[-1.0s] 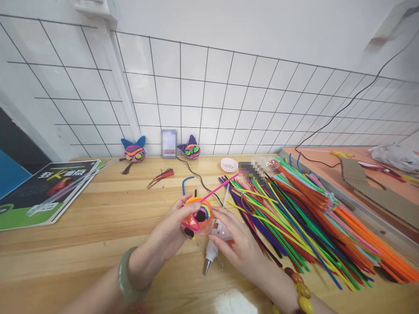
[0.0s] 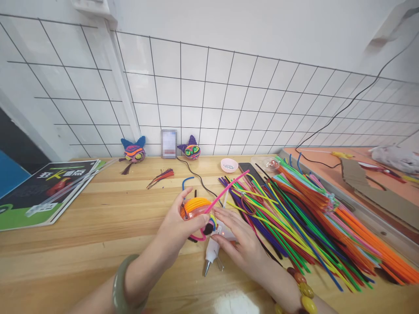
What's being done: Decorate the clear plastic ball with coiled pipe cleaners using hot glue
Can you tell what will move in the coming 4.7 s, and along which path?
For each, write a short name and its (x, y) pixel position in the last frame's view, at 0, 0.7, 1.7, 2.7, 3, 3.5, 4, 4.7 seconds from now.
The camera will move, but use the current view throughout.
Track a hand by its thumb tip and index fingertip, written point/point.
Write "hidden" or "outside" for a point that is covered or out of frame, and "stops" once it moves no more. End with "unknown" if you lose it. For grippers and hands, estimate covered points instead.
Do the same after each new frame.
clear plastic ball decorated with pipe cleaners: (199, 219) (197, 222) (198, 225) (205, 231) stops
pink pipe cleaner: (226, 189) (219, 190) (217, 190) (252, 218) (260, 230) (270, 246) (264, 241) (263, 238)
left hand: (212, 213)/(192, 189) (207, 212)/(194, 195) (209, 213)/(197, 197) (216, 235)/(206, 201) (214, 230)/(204, 201) (214, 226)/(205, 199) (213, 216)/(202, 201) (214, 221)/(204, 201)
right hand: (217, 235)/(213, 214) (216, 237)/(210, 213) (216, 239)/(210, 214) (227, 225)/(230, 225) (224, 227)/(227, 230) (226, 228)/(218, 227) (225, 226)/(217, 223) (226, 223)/(219, 221)

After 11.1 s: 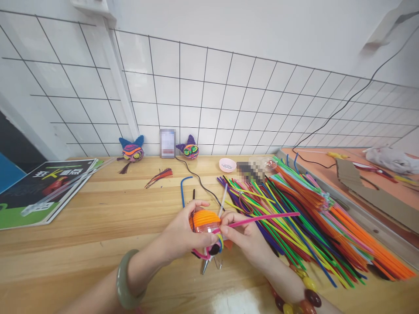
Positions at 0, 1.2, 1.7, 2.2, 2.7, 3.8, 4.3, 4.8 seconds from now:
clear plastic ball decorated with pipe cleaners: (207, 232) (207, 230) (209, 231) (211, 228) (210, 223) (207, 227) stops
pink pipe cleaner: (257, 218) (257, 218) (258, 216) (256, 212) (257, 212) (266, 227) (268, 232) (268, 234)
left hand: (219, 240)/(209, 208) (220, 236)/(208, 206) (207, 204)/(211, 208) (206, 206)/(211, 207) (215, 225)/(206, 197) (219, 224)/(208, 201) (215, 226)/(208, 203) (216, 228)/(208, 204)
right hand: (219, 226)/(225, 233) (221, 224)/(225, 230) (223, 220)/(225, 225) (226, 214)/(229, 221) (228, 212)/(231, 221) (221, 222)/(223, 231) (220, 226)/(222, 235) (220, 227)/(222, 236)

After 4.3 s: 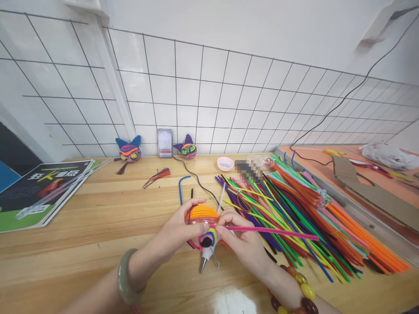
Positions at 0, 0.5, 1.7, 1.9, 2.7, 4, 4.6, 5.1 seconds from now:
pink pipe cleaner: (264, 230) (265, 232) (260, 234) (260, 237) (258, 245) (268, 235) (268, 233) (266, 229)
left hand: (213, 225)/(206, 203) (213, 227)/(206, 204) (206, 216)/(205, 204) (205, 213)/(205, 204) (203, 211)/(203, 203) (211, 219)/(210, 211) (211, 221)/(210, 211) (212, 224)/(210, 210)
right hand: (217, 225)/(220, 234) (217, 226)/(219, 235) (223, 224)/(217, 221) (223, 225)/(217, 222) (222, 224)/(213, 220) (221, 223)/(215, 224) (222, 222)/(217, 226) (221, 222)/(219, 228)

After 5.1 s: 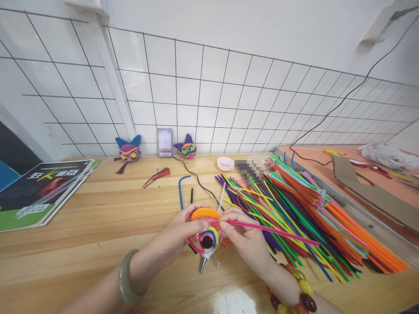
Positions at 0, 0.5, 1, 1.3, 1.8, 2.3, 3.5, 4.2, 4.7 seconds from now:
pink pipe cleaner: (266, 229) (270, 233) (273, 235) (275, 239) (276, 241) (278, 242) stops

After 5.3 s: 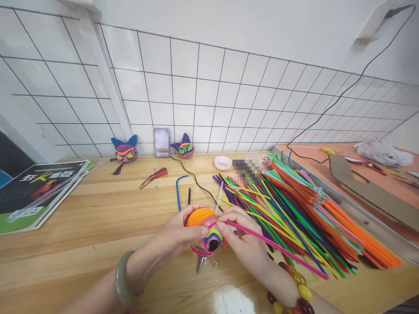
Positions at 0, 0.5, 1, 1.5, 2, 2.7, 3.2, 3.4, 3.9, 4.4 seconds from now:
clear plastic ball decorated with pipe cleaners: (204, 230) (203, 231) (178, 200) (179, 200) (180, 202) (183, 205) stops
pink pipe cleaner: (272, 243) (267, 235) (214, 174) (209, 166) (215, 177) (222, 185) stops
white hot glue gun: (201, 262) (201, 262) (210, 238) (216, 224) (226, 206) stops
left hand: (213, 229)/(209, 210) (212, 230)/(207, 209) (179, 195)/(180, 181) (177, 197)/(182, 184) (182, 201)/(183, 185) (188, 206)/(187, 187) stops
right hand: (220, 222)/(218, 227) (219, 222)/(217, 223) (219, 231)/(223, 234) (223, 228)/(228, 231) (235, 215)/(235, 226) (231, 218)/(226, 221) (231, 219)/(227, 224) (231, 220)/(230, 227) (231, 221)/(228, 223) (231, 219)/(233, 227)

